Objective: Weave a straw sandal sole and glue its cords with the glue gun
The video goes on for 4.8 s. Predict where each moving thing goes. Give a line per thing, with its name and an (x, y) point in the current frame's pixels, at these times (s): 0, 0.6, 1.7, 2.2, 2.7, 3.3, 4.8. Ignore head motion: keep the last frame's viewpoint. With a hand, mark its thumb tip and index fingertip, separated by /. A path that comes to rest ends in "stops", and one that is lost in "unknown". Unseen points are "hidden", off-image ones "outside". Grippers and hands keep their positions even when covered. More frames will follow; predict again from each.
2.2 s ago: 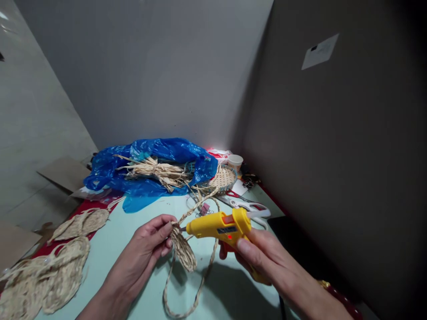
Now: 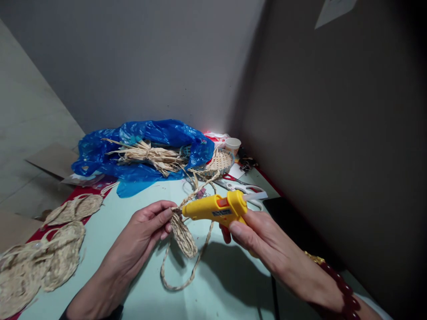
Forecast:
right hand: (226, 218)/(229, 243) (229, 220)/(233, 247) (231, 223)/(237, 248) (231, 224)/(241, 250) (230, 223)/(240, 249) (230, 224)/(244, 252) (231, 226)/(245, 253)

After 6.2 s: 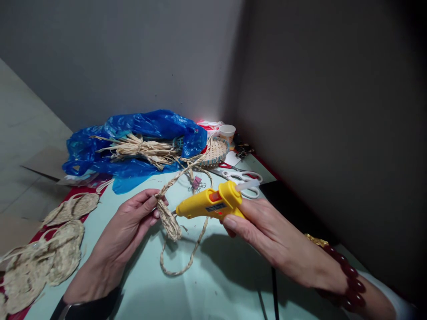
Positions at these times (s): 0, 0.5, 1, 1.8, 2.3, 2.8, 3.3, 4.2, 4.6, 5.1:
yellow hot glue gun: (216, 203) (216, 202) (216, 203) (243, 189) (251, 209) stops
woven straw sole with trailing cord: (169, 220) (168, 220) (166, 218) (164, 212) (170, 222) (176, 226) (176, 224) (176, 216) (178, 215) (178, 221)
left hand: (166, 198)/(162, 195) (160, 198)/(161, 194) (162, 197)/(159, 194) (159, 195)/(156, 193) (166, 200)/(166, 197) (172, 202)/(172, 202) (174, 202)/(171, 200) (173, 201)/(170, 204) (167, 200)/(168, 192) (175, 201)/(170, 197)
right hand: (222, 213)/(236, 236) (221, 211)/(235, 236) (223, 215)/(236, 238) (251, 189)/(238, 222) (256, 199)/(262, 210) (196, 202)/(189, 204) (187, 223)/(189, 229) (192, 228)/(184, 212) (199, 222)/(183, 209) (200, 225)/(182, 210)

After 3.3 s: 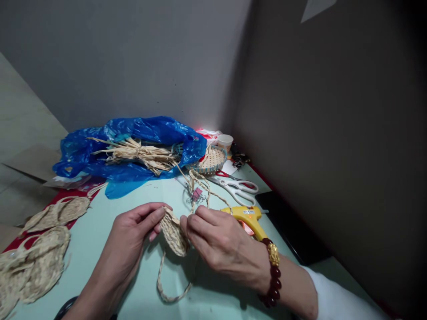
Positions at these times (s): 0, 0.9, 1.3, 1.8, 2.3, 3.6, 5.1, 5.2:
woven straw sole with trailing cord: (173, 233) (174, 224) (176, 223) (175, 230) (174, 228) (168, 247) (174, 237) (173, 236)
left hand: (173, 209)/(169, 207) (172, 209)/(168, 212) (166, 208)/(167, 199) (174, 209)/(168, 204) (176, 209)/(166, 206) (168, 213)/(168, 224) (178, 215)/(178, 213) (177, 213)/(177, 211)
right hand: (186, 232)/(186, 239) (189, 238)/(181, 220) (197, 231)/(181, 217) (198, 235)/(179, 219) (184, 235)/(178, 225) (179, 243)/(178, 248) (181, 228)/(183, 229) (181, 226)/(181, 227)

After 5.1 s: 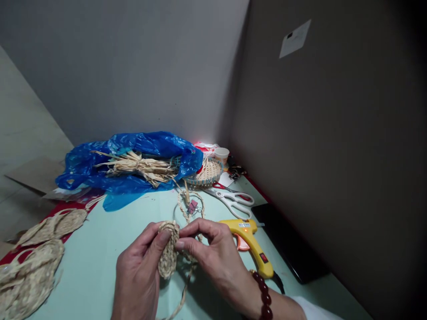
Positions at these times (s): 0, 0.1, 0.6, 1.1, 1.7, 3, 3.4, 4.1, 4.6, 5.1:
woven straw sole with trailing cord: (167, 249) (167, 248) (168, 252) (176, 250) (176, 256) (182, 227) (184, 224) (177, 234) (165, 266) (174, 258)
left hand: (172, 227)/(173, 225) (171, 225)/(171, 223) (173, 228)/(174, 222) (176, 230)/(177, 220) (178, 235)/(174, 227) (143, 211)/(142, 207) (157, 213)/(156, 219) unknown
right hand: (174, 240)/(177, 241) (175, 238)/(175, 239) (176, 237)/(177, 235) (180, 232)/(182, 231) (183, 230)/(179, 240) (182, 240)/(180, 225) (186, 237)/(183, 224) (181, 248)/(176, 232) (172, 282)/(163, 264) (172, 273)/(170, 244)

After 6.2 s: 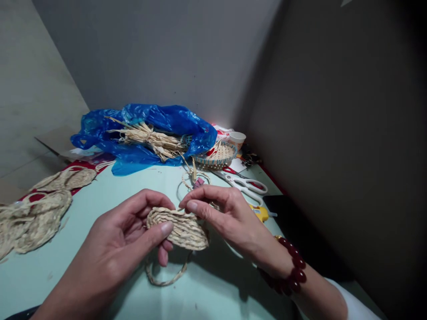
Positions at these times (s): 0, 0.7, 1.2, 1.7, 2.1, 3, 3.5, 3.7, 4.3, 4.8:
woven straw sole with trailing cord: (179, 228) (165, 227) (160, 226) (164, 221) (166, 230) (173, 247) (166, 238) (167, 236) (169, 225) (171, 220)
left hand: (176, 229)/(173, 212) (168, 208)/(160, 209) (166, 208)/(158, 207) (168, 205)/(164, 204) (172, 212)/(167, 217) (180, 218)/(173, 223) (172, 209)/(169, 212) (173, 209)/(170, 217) (171, 205)/(169, 219) (167, 201)/(170, 203)
right hand: (188, 203)/(182, 213) (173, 231)/(175, 218) (168, 241)/(167, 215) (169, 234)/(168, 213) (196, 211)/(183, 216) (193, 207)/(187, 210) (192, 225)/(177, 232) (196, 225)/(178, 229) (182, 223)/(172, 221) (183, 219)/(175, 214)

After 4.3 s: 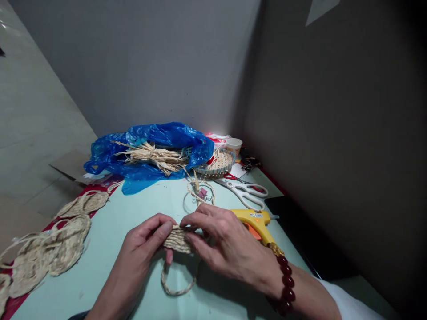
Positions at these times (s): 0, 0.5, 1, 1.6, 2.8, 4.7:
yellow hot glue gun: (256, 221) (256, 221) (256, 221) (256, 221) (256, 221) (214, 199)
woven straw sole with trailing cord: (178, 239) (179, 234) (180, 240) (189, 263) (160, 207) (157, 226)
left hand: (178, 220)/(177, 233) (174, 217)/(177, 218) (180, 226)/(178, 225) (195, 241)/(191, 244) (151, 194)/(154, 195) (151, 206)/(150, 210)
right hand: (188, 236)/(180, 235) (189, 232)/(182, 228) (190, 237)/(182, 237) (194, 235)/(194, 232) (265, 205)/(266, 216) (217, 216)/(210, 228)

